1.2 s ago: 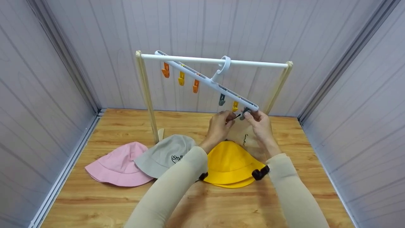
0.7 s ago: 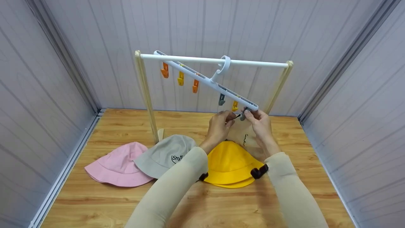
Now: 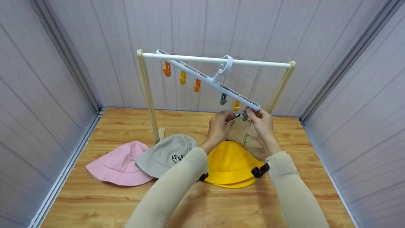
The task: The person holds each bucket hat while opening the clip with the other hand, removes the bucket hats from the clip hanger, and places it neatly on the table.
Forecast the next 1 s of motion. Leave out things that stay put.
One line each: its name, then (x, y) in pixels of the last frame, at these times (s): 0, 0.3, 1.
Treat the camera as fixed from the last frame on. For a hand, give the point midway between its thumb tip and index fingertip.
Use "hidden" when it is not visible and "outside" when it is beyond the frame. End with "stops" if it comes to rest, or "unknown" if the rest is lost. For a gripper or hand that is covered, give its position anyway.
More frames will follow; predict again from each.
left hand: (233, 117) (230, 117) (221, 117)

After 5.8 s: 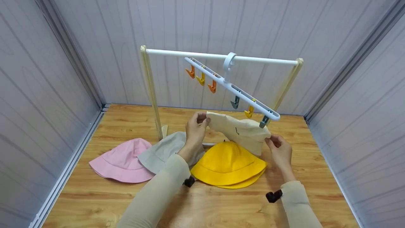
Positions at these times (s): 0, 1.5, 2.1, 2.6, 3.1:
beige bucket hat with script lettering: (240, 131) (281, 149) (285, 158) (284, 162) (280, 163)
left hand: (207, 116) (239, 143) (247, 158) (247, 162) (245, 164)
right hand: (266, 136) (305, 138) (305, 143) (301, 145) (294, 144)

